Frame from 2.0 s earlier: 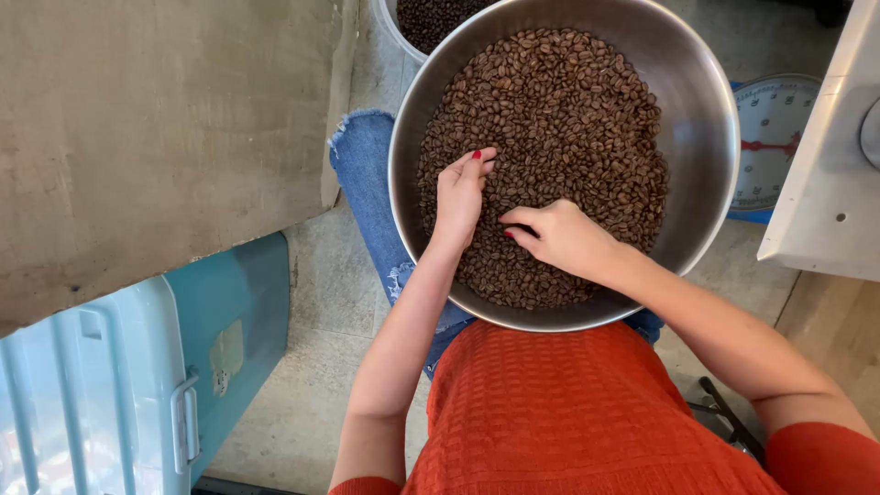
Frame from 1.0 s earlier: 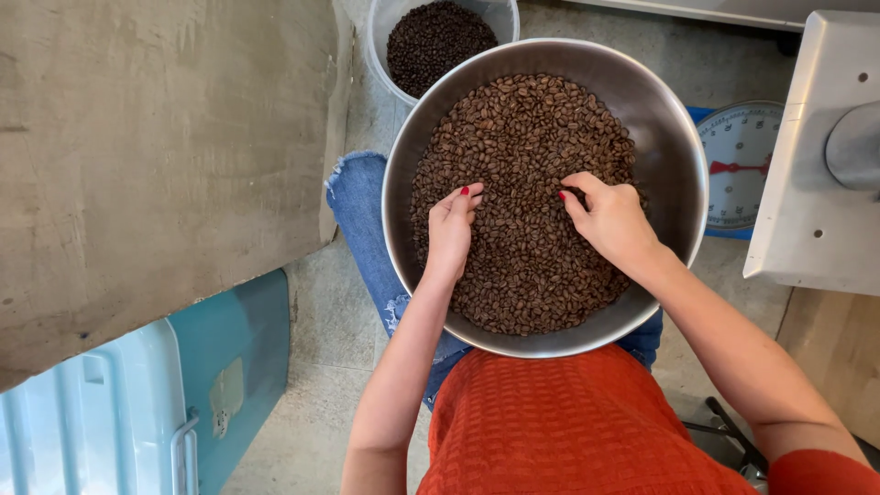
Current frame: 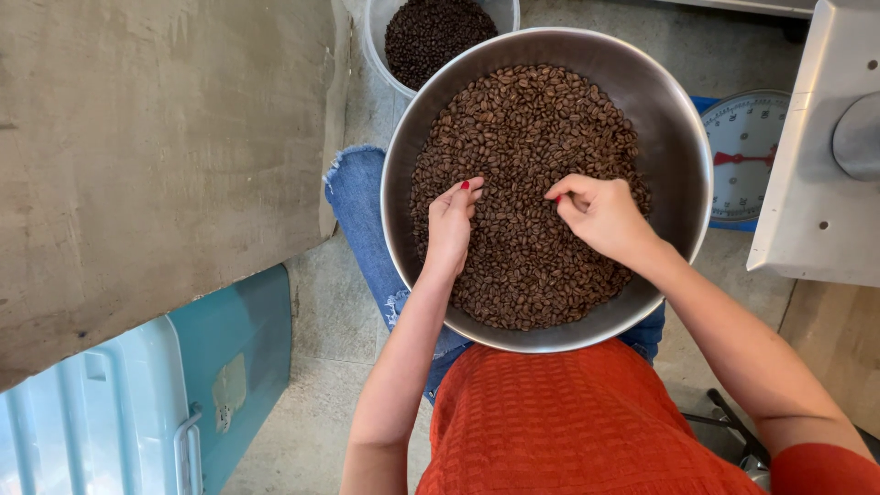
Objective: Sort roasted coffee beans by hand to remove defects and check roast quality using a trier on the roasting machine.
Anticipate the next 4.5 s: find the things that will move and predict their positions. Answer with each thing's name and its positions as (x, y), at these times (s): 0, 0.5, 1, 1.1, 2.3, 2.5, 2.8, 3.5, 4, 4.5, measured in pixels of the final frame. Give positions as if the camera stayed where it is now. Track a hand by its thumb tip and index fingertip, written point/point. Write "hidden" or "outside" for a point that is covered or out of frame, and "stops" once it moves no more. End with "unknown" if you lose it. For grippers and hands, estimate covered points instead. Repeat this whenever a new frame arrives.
left hand: (465, 185)/(482, 175) (466, 185)/(482, 175) (468, 182)/(484, 170) (467, 181)/(483, 170) (464, 180)/(475, 172) (467, 181)/(478, 173) (466, 183)/(482, 177) (448, 152)/(440, 145) (445, 153)/(446, 152) (438, 153)/(439, 142)
right hand: (569, 200)/(549, 201) (553, 198)/(547, 191) (566, 185)/(562, 192) (569, 183)/(566, 190) (479, 171)/(471, 166) (476, 172)/(472, 171) (491, 155)/(479, 150) (552, 222)/(545, 198) (544, 130)/(531, 122) (536, 133)/(531, 127)

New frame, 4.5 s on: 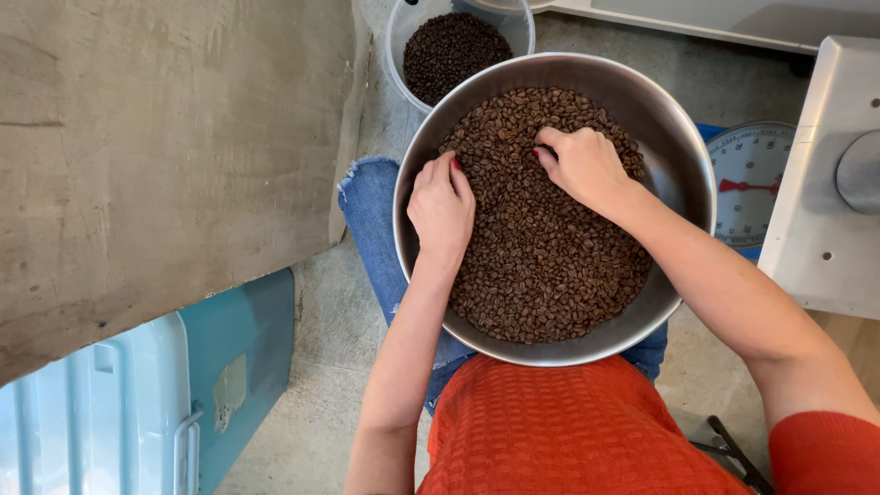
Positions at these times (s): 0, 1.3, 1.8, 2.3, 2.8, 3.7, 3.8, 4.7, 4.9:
left hand: (451, 165)/(453, 155) (405, 170)/(397, 157) (450, 192)/(442, 177) (448, 192)/(450, 185) (450, 195)/(460, 197) (448, 192)/(457, 191) (448, 192)/(456, 192) (463, 190)/(460, 190) (467, 189)/(465, 188)
right hand: (546, 150)/(542, 145) (539, 235)/(534, 227) (554, 222)/(548, 235) (512, 262)/(506, 260) (531, 246)/(525, 257) (458, 267)/(451, 257) (460, 266)/(453, 256) (555, 208)/(540, 214) (518, 206)/(501, 203)

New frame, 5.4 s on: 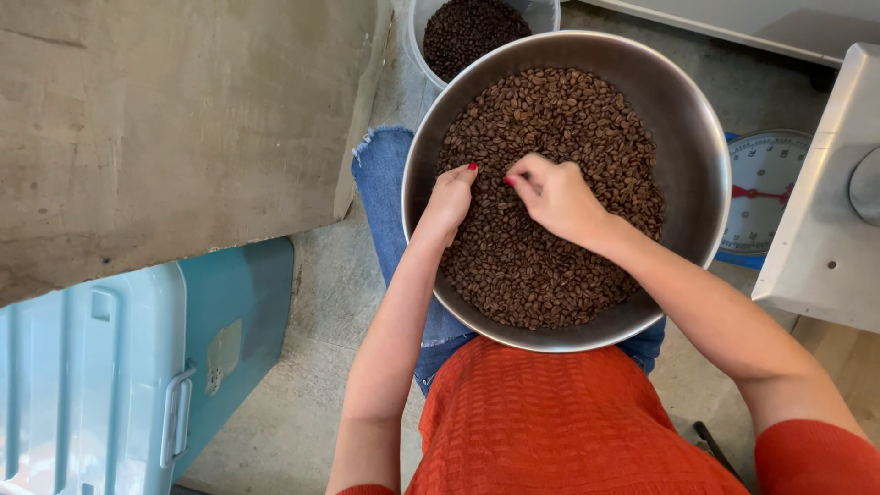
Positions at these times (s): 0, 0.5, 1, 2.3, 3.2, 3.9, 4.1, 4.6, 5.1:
left hand: (485, 161)/(482, 164) (488, 165)/(485, 167) (488, 164)/(487, 167) (487, 157)/(485, 155) (472, 157)/(473, 154) (478, 151)/(479, 149) (480, 150)/(478, 147) (479, 152)/(478, 151) (465, 167)/(472, 162)
right hand: (515, 179)/(507, 173) (534, 207)/(515, 210) (515, 216)/(507, 208) (535, 189)/(521, 178) (543, 155)/(530, 173) (503, 160)/(495, 149) (501, 160)/(493, 149) (503, 162)/(498, 157) (531, 161)/(540, 182)

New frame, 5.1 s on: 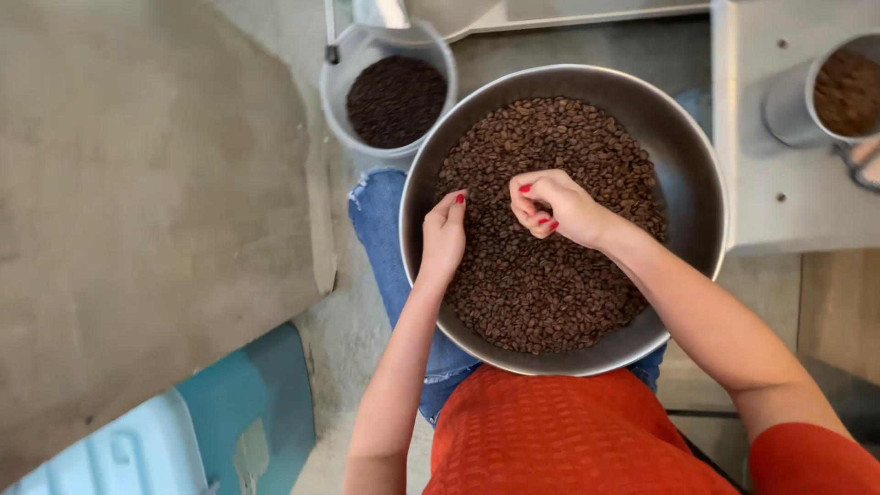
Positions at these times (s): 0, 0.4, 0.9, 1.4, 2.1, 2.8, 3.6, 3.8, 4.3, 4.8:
left hand: (459, 196)/(468, 188) (466, 199)/(473, 193) (466, 197)/(478, 189) (470, 191)/(455, 186) (507, 168)/(501, 177) (509, 176)/(502, 182) unknown
right hand: (519, 191)/(529, 211) outside/(860, 79) (840, 28)/(837, 24) (635, 131)/(628, 123) (542, 184)/(541, 170) (530, 240)/(523, 229) (536, 254)/(523, 254) (521, 253)/(510, 244) (512, 247)/(507, 244) (535, 224)/(533, 215)

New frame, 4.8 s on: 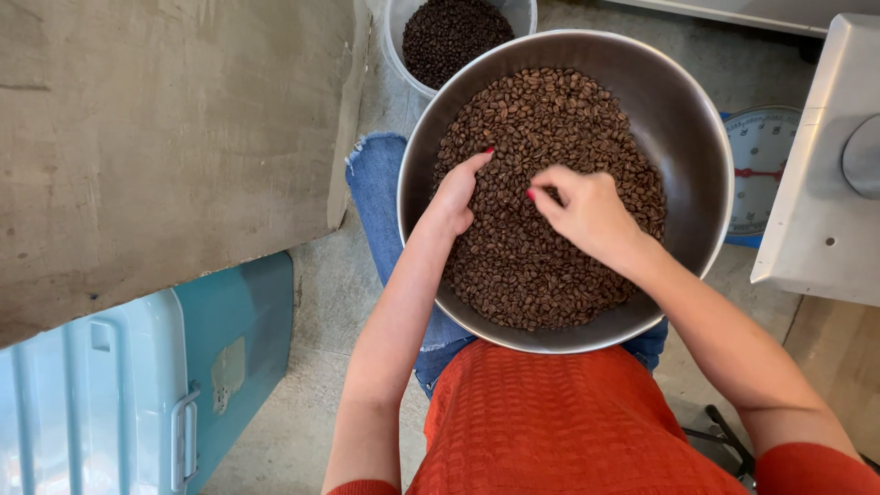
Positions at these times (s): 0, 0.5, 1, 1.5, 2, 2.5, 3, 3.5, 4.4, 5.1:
right hand: (534, 192)/(530, 184) (521, 165)/(515, 159) (509, 175)/(500, 168) (501, 176)/(494, 171) (576, 140)/(559, 155) (537, 137)/(525, 125) (538, 131)/(527, 130) (529, 140)/(519, 143) (496, 141)/(492, 135) (640, 152)/(640, 174)

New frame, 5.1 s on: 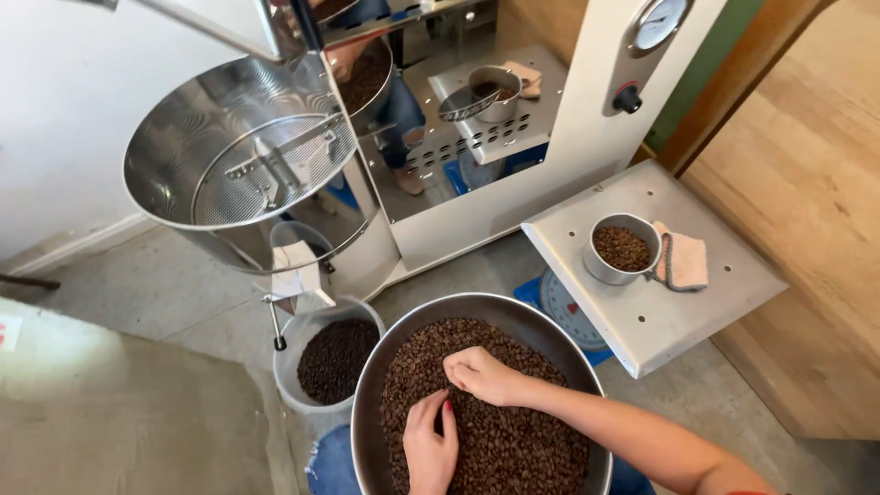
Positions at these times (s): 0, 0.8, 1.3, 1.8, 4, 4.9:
large steel bowl of roasted coffee beans: (481, 424) (484, 419) (494, 418) (489, 393) (298, 366) outside
left hand: (447, 405)/(447, 392) (405, 400)/(389, 375) (204, 212)/(175, 185) unknown
right hand: (459, 374)/(467, 387) (623, 213)/(611, 208) (428, 314)/(435, 300) (413, 300)/(430, 294) unknown

